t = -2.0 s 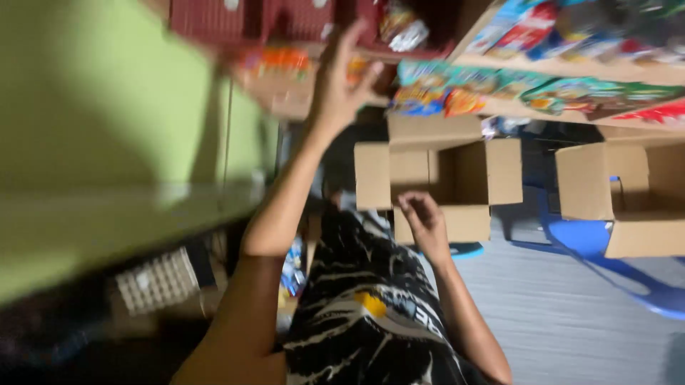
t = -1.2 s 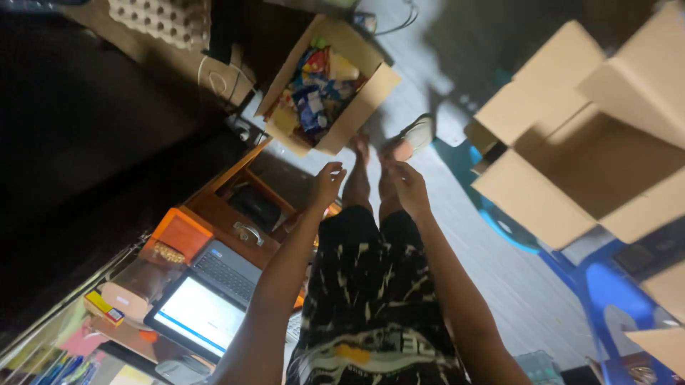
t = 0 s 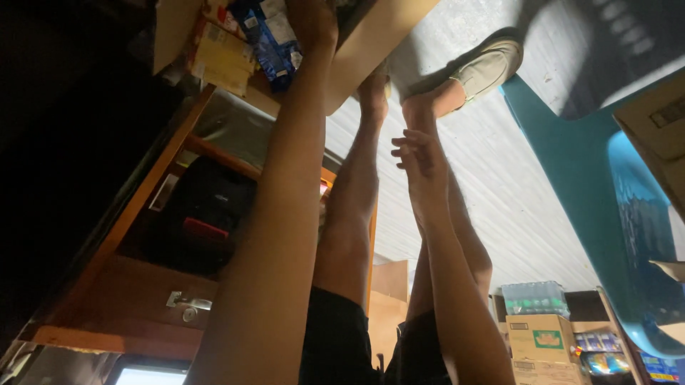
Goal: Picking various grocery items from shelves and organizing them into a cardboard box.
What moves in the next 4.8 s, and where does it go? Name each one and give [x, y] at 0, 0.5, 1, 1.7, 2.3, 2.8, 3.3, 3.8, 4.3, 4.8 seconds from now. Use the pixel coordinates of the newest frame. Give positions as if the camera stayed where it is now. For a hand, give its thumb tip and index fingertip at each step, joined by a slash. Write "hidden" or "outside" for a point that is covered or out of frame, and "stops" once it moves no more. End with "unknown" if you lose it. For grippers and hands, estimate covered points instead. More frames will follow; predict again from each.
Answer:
blue and white milk powder pack: hidden [349, 15] [329, 133] hidden hidden hidden hidden hidden hidden hidden
left hand: outside [333, 24]/[327, 8] [317, 164]/[314, 144] unknown
right hand: [404, 150]/[404, 135] [409, 175]/[409, 158] [408, 208]/[408, 191] unknown

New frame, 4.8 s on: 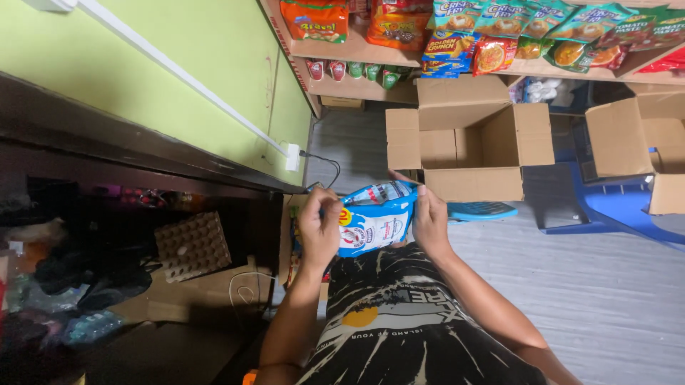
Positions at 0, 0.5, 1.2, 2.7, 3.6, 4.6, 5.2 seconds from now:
blue and white milk powder pack: [375, 219] [383, 221] [360, 220] [399, 212] [435, 47] hidden hidden
left hand: [342, 201]/[336, 208] [349, 209]/[337, 216] [345, 191]/[329, 197] [385, 222]/[394, 195] [406, 75]/[395, 59] outside [391, 67]/[382, 49]
right hand: [422, 185]/[399, 176] [439, 191]/[424, 182] [396, 208]/[390, 202] [418, 215]/[407, 194] [477, 92]/[488, 62] [468, 147]/[478, 133] [422, 167]/[416, 154]

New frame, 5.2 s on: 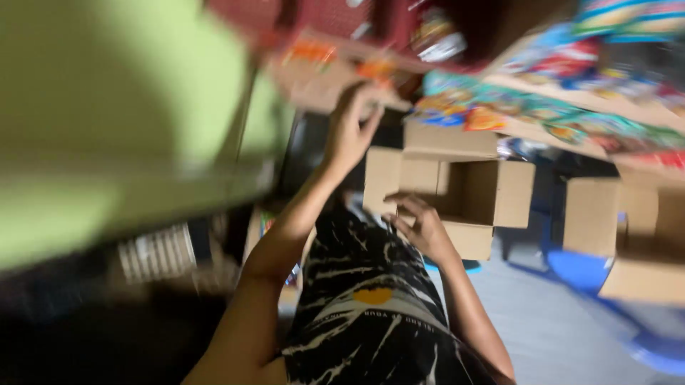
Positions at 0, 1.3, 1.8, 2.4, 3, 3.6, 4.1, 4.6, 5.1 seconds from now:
blue and white milk powder pack: hidden hidden hidden hidden [288, 249] [297, 281] [298, 292] [280, 275] [270, 270]
cardboard box filled with groceries: [268, 230] [268, 230] [268, 230] [268, 230] [268, 230] [265, 211] [274, 225] [310, 227] [309, 229]
left hand: [380, 106]/[373, 86] [284, 232]/[280, 230] unknown
right hand: [387, 220]/[386, 203] [295, 232]/[295, 229] [310, 230]/[309, 224] [312, 234]/[313, 229] [295, 245]/[298, 227] [305, 235]/[311, 225] [327, 218]/[332, 212] [383, 232]/[389, 229] [372, 241]/[378, 236]

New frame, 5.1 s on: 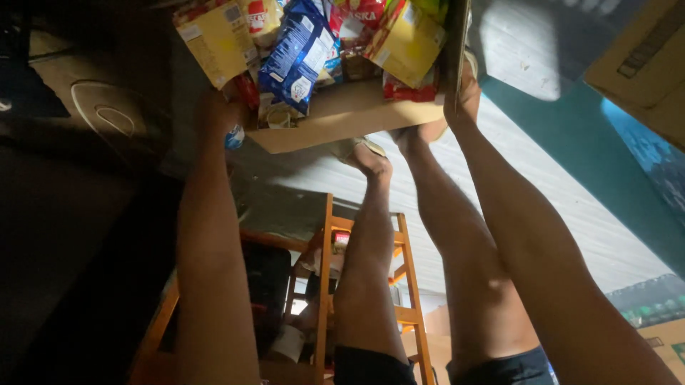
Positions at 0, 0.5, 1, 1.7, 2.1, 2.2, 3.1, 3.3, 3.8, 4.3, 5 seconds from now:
blue and white milk powder pack: [233, 136] [218, 243] [188, 361] outside outside outside hidden hidden hidden hidden hidden
cardboard box filled with groceries: [326, 59] [304, 121] [433, 251] outside outside outside hidden hidden hidden hidden hidden
left hand: [238, 103]/[226, 96] [220, 214]/[213, 211] [203, 299]/[174, 312] outside outside outside unknown
right hand: [447, 70]/[452, 53] [437, 120]/[434, 118] [578, 273]/[599, 237] outside outside outside outside unknown

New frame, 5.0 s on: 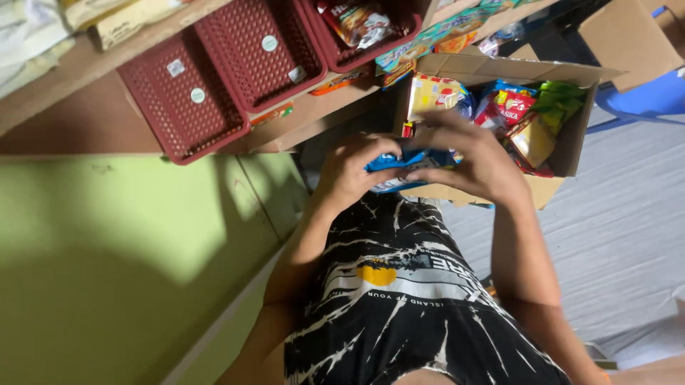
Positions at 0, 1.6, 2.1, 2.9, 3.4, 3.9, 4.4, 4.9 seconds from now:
small yellow and red carton: [532, 141] [532, 141] [532, 141] [532, 141] [520, 106] [517, 125] [466, 102] [48, 91]
right hand: [417, 171]/[426, 127] [453, 138]/[457, 128] [454, 144]/[457, 133] [446, 153]/[447, 151] [513, 116]/[523, 120] [518, 125]/[524, 120] [480, 104]/[480, 95] [287, 63]/outside

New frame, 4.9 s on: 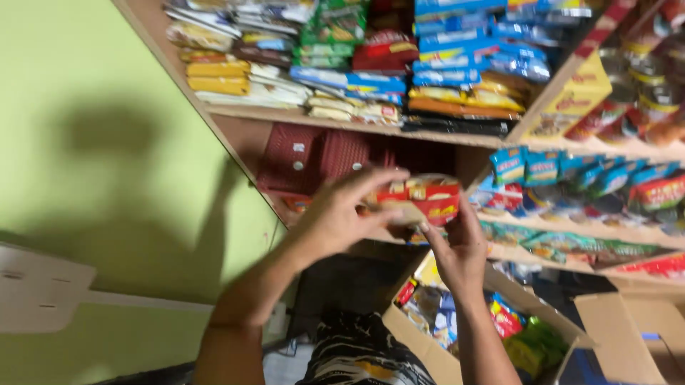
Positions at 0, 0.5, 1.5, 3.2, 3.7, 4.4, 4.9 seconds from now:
small yellow and red carton: [415, 200] outside outside hidden hidden hidden hidden
left hand: [398, 211]/[398, 169] outside outside unknown
right hand: [423, 224]/[455, 187] [420, 205]/[431, 182] outside [459, 229]/[467, 212] [442, 327]/[443, 324] [460, 343]/[459, 340] [461, 357]/[461, 353]

